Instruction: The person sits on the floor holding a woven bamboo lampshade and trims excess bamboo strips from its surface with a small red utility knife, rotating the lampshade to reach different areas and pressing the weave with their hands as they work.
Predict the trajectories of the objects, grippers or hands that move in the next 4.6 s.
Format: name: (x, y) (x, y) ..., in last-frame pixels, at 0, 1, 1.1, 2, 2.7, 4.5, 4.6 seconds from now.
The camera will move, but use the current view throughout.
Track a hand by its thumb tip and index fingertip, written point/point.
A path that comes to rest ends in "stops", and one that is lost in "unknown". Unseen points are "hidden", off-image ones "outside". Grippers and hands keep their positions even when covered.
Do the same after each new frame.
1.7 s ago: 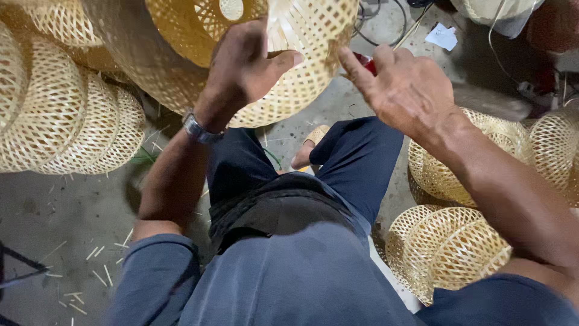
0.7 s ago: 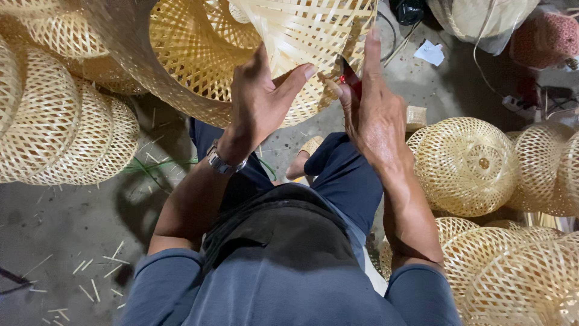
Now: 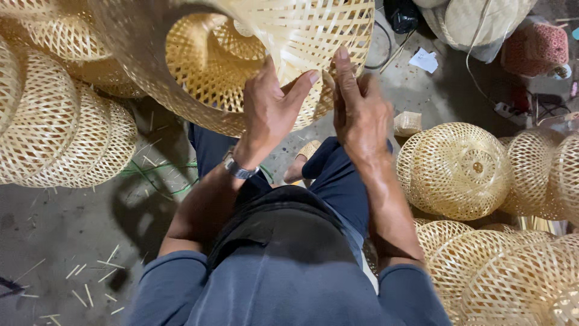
woven bamboo lampshade: (237, 43) (267, 50) (264, 48) (268, 57) (274, 55) hidden (293, 49)
small red utility knife: hidden (349, 94) (342, 86) (366, 121) (359, 104) (364, 109) (354, 108)
left hand: (315, 74)/(294, 61) (311, 73)/(303, 50) (310, 75)/(300, 49) (241, 31)/(250, 33) (273, 8)/(273, 14) unknown
right hand: (333, 87)/(342, 52) (343, 101)/(378, 50) (335, 92)/(368, 36) (376, 88)/(360, 83) (344, 113)/(377, 62) (359, 114)/(387, 74) (347, 114)/(373, 67)

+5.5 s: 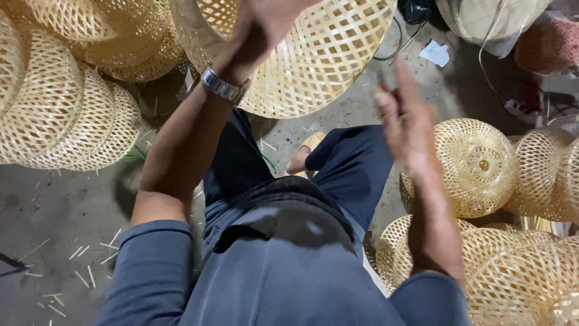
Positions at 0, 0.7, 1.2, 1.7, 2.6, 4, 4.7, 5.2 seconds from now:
woven bamboo lampshade: (285, 32) (285, 25) (291, 23) (299, 20) (307, 32) (318, 30) (311, 38) (300, 19)
small red utility knife: (387, 98) (382, 113) (378, 121) (385, 95) (384, 86) (384, 114) (373, 111) (382, 135)
left hand: (306, 16)/outside (328, 12)/outside (311, 7)/outside outside outside outside outside outside
right hand: (381, 92)/(399, 59) (342, 91)/(355, 60) (393, 83)/(390, 68) (374, 84)/(379, 66) (352, 91)/(372, 58) (358, 98)/(374, 76) (347, 93)/(364, 85) (413, 93)/(412, 68)

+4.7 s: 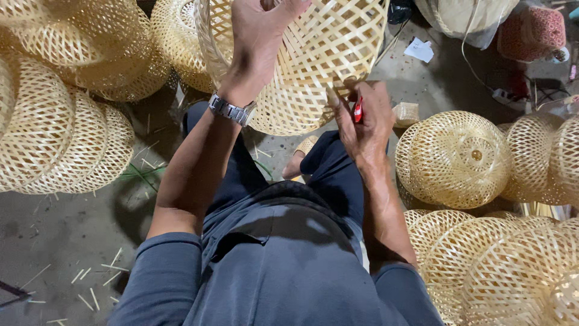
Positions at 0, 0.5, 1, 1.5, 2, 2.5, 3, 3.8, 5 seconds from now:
woven bamboo lampshade: (291, 45) (278, 28) (297, 13) (289, 39) (290, 34) (295, 40) (290, 38) (301, 43) (285, 31)
small red utility knife: (358, 111) (370, 134) (389, 94) (384, 100) (389, 80) (377, 88) (361, 94) (387, 83) (326, 146)
left hand: outside/(304, 4) (307, 5)/outside (299, 22)/outside (293, 1)/(297, 2) (314, 6)/outside (320, 14)/outside (319, 22)/outside (302, 17)/outside (286, 3)/(271, 18)
right hand: (331, 95)/(347, 86) (395, 90)/(394, 66) (365, 86)/(391, 48) (358, 88)/(372, 66) (348, 77)/(371, 51) (338, 99)/(363, 61) (327, 98)/(342, 71) (339, 97)/(370, 57) (331, 116)/(310, 114)

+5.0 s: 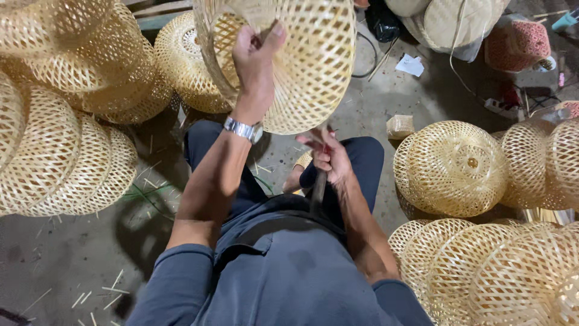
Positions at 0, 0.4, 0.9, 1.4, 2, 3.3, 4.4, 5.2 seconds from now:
woven bamboo lampshade: (279, 53) (302, 36) (293, 54) (298, 73) (287, 57) (254, 88) (234, 31) (230, 42)
small red utility knife: (324, 158) (328, 140) (366, 120) (378, 95) (370, 111) (342, 124) (329, 151) (332, 111)
left hand: (279, 27)/(265, 41) (298, 80)/(289, 53) (187, 115)/(187, 50) (206, 77)/(206, 62) (207, 88)/(199, 64) (258, 111)/(238, 107) (251, 65)/(194, 53) (265, 61)/(220, 53)
right hand: (327, 130)/(307, 128) (342, 114)/(309, 117) (384, 87)/(371, 81) (370, 80)/(372, 77) (386, 91)/(371, 81) (315, 125)/(325, 103) (333, 132)/(323, 130) (326, 102)/(317, 95)

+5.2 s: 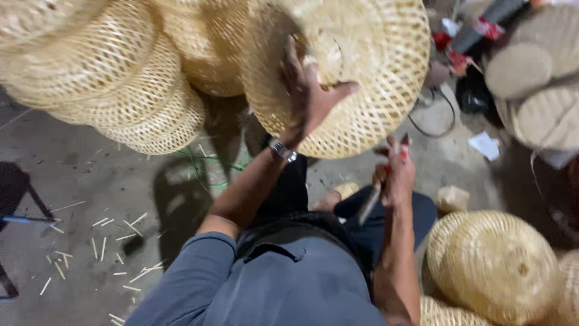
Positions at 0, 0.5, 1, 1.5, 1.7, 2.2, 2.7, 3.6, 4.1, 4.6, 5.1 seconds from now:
woven bamboo lampshade: (335, 62) (340, 65) (338, 79) (347, 90) (347, 89) (333, 74) (328, 68) (364, 68) (336, 70) (348, 82) (353, 73)
small red utility knife: (398, 158) (400, 146) (429, 152) (431, 143) (426, 148) (419, 138) (411, 127) (450, 156) (399, 188) (425, 147) (399, 155)
left hand: (358, 89)/(320, 67) (352, 82)/(325, 63) (348, 75)/(323, 63) (340, 82)/(325, 76) (335, 87)/(319, 78) (360, 79)/(326, 52) (364, 90)/(327, 22) (359, 72)/(331, 11) (348, 51)/(315, 33) (351, 57)/(331, 52) (343, 66)/(348, 54)
right hand: (396, 148)/(389, 138) (378, 141)/(391, 126) (411, 135)/(422, 122) (389, 137)/(415, 117) (384, 140)/(411, 129) (426, 139)/(420, 122) (388, 132)/(432, 91) (485, 127)/(479, 109) (418, 147)/(411, 135) (401, 131)/(415, 121) (380, 142)/(394, 135)

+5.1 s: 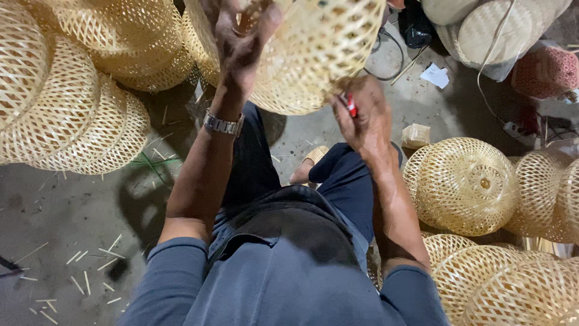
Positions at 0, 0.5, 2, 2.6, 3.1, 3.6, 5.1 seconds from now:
woven bamboo lampshade: (285, 32) (284, 40) (278, 35) (258, 40) (254, 37) (254, 38) (299, 41)
small red utility knife: (351, 107) (376, 92) (363, 134) (350, 88) (338, 90) (340, 74) (383, 102)
left hand: (272, 25)/(275, 11) (291, 26)/outside (302, 31)/(246, 4) (319, 76)/(273, 41) (315, 72)/(265, 42) (319, 73)/(264, 42) (331, 76)/(294, 37)
right hand: (330, 98)/(342, 88) (347, 82)/(361, 71) (378, 89)/(377, 67) (349, 84)/(367, 59) (332, 89)/(372, 55) (334, 77)/(362, 51) (375, 107)/(415, 70)

